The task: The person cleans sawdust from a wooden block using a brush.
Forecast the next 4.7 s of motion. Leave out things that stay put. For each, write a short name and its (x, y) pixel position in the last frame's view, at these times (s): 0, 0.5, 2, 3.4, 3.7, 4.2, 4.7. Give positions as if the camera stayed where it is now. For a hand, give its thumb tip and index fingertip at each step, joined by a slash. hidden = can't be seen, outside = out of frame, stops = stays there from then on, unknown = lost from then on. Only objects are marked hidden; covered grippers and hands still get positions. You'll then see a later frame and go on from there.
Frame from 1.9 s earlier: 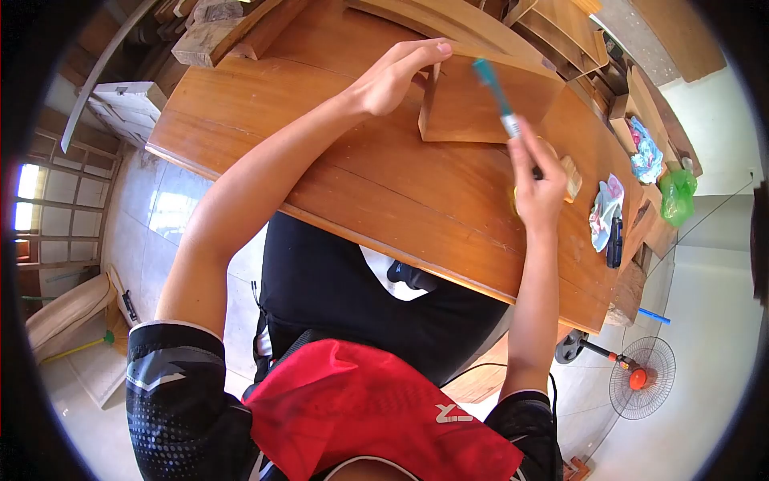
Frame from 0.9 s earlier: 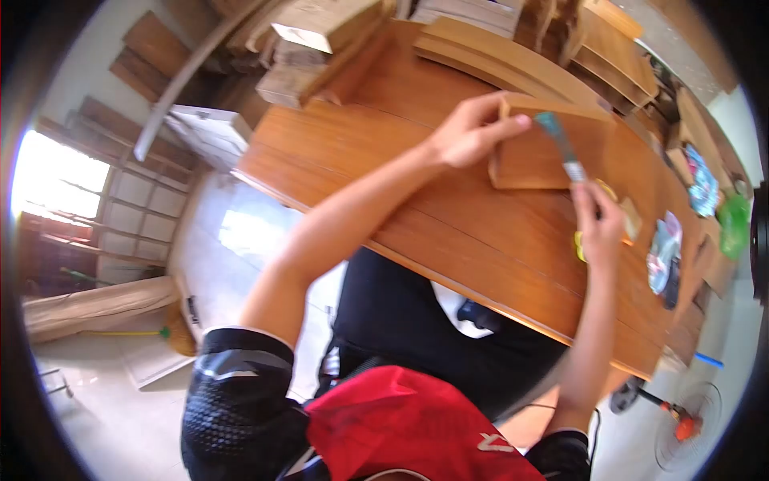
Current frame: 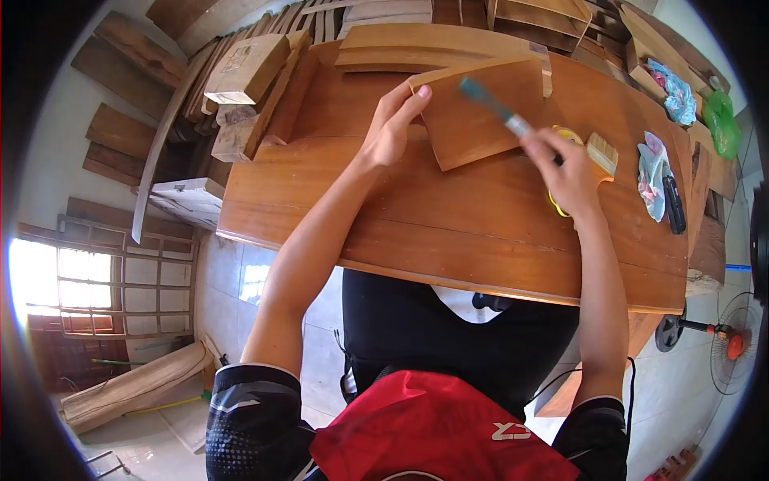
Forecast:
teal and white toothbrush: (509, 118) (508, 117) (489, 140) (484, 156) (493, 149) (498, 169) (498, 167)
right hand: (524, 144)/(527, 143) (518, 143)/(523, 143) (501, 165)/(507, 167) (503, 172)/(507, 168) (515, 159)/(517, 160) (521, 167)/(527, 167) (528, 157)/(530, 156)

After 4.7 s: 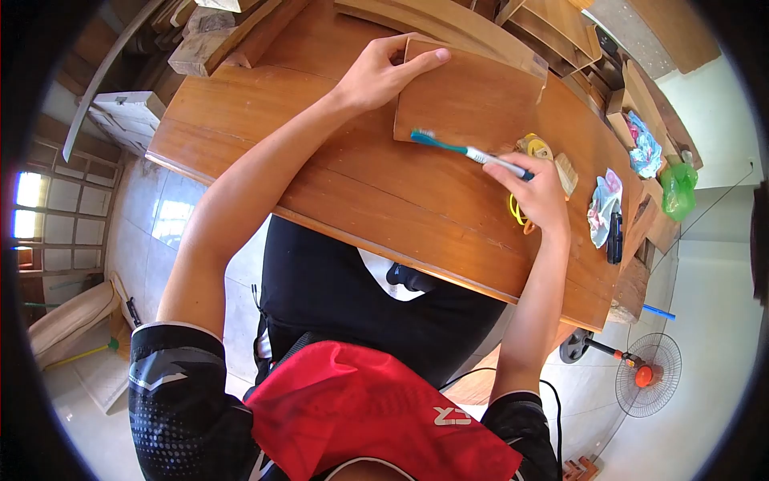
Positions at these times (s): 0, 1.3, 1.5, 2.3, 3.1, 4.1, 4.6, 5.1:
teal and white toothbrush: (471, 153) (474, 137) (447, 144) (483, 117) (529, 116) (487, 144) (480, 159) (511, 126)
left hand: (448, 55)/(441, 55) (440, 48)/(438, 56) (429, 35)/(428, 59) (423, 29)/(427, 60) (420, 35)/(426, 57) (432, 36)/(429, 47) (423, 32)/(425, 58) (449, 73)/(444, 54)
right hand: (505, 153)/(505, 153) (494, 153)/(495, 157) (481, 148)/(483, 149) (491, 145)/(495, 157) (522, 152)/(519, 157) (509, 160)/(511, 163) (500, 172)/(505, 172) (526, 154)/(520, 158)

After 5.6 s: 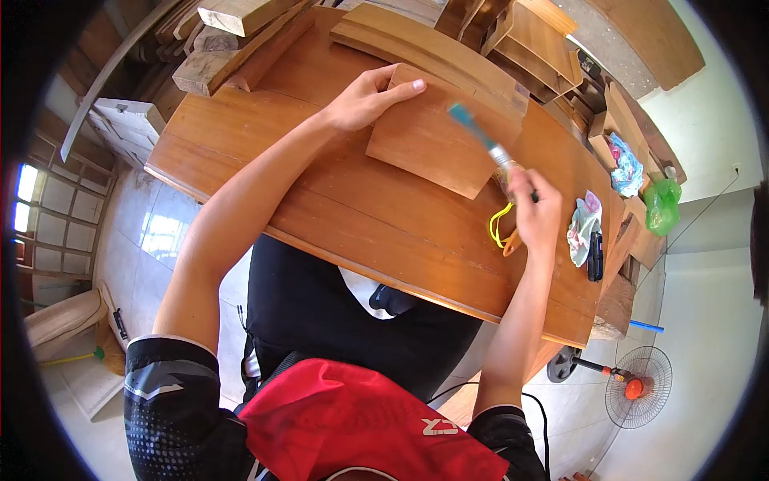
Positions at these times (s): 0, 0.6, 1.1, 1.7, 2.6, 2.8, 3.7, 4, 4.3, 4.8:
teal and white toothbrush: (495, 150) (486, 159) (488, 152) (473, 175) (505, 147) (471, 175) (486, 172) (512, 154) (516, 152) (478, 189)
right hand: (501, 177)/(502, 192) (505, 175)/(505, 193) (495, 177)/(496, 190) (501, 180)/(503, 195) (507, 174)/(506, 189) (494, 183)/(498, 201) (507, 185)/(506, 191) (519, 180)/(517, 188) (523, 178)/(520, 191) (506, 192)/(508, 202)

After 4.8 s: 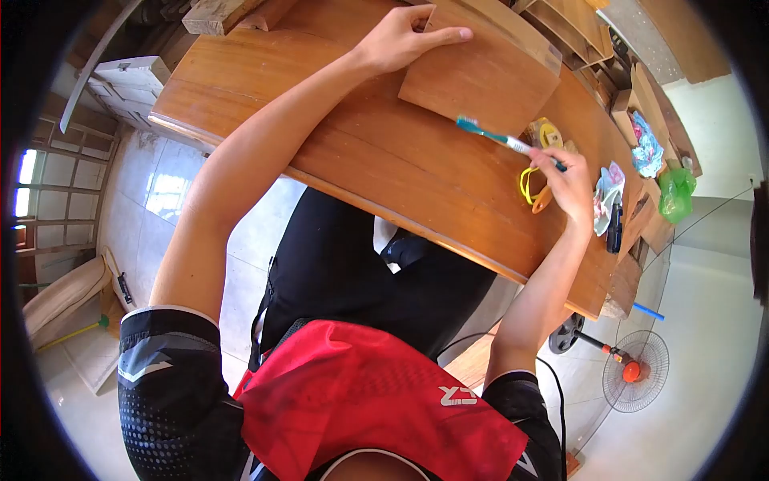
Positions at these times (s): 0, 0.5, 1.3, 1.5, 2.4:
teal and white toothbrush: (511, 142) (524, 129) (548, 114) (536, 116) (499, 129)
right hand: (540, 148)/(539, 159) (547, 143)/(544, 148) (551, 143)/(546, 145) (542, 143)/(540, 146) (534, 139)/(532, 139)

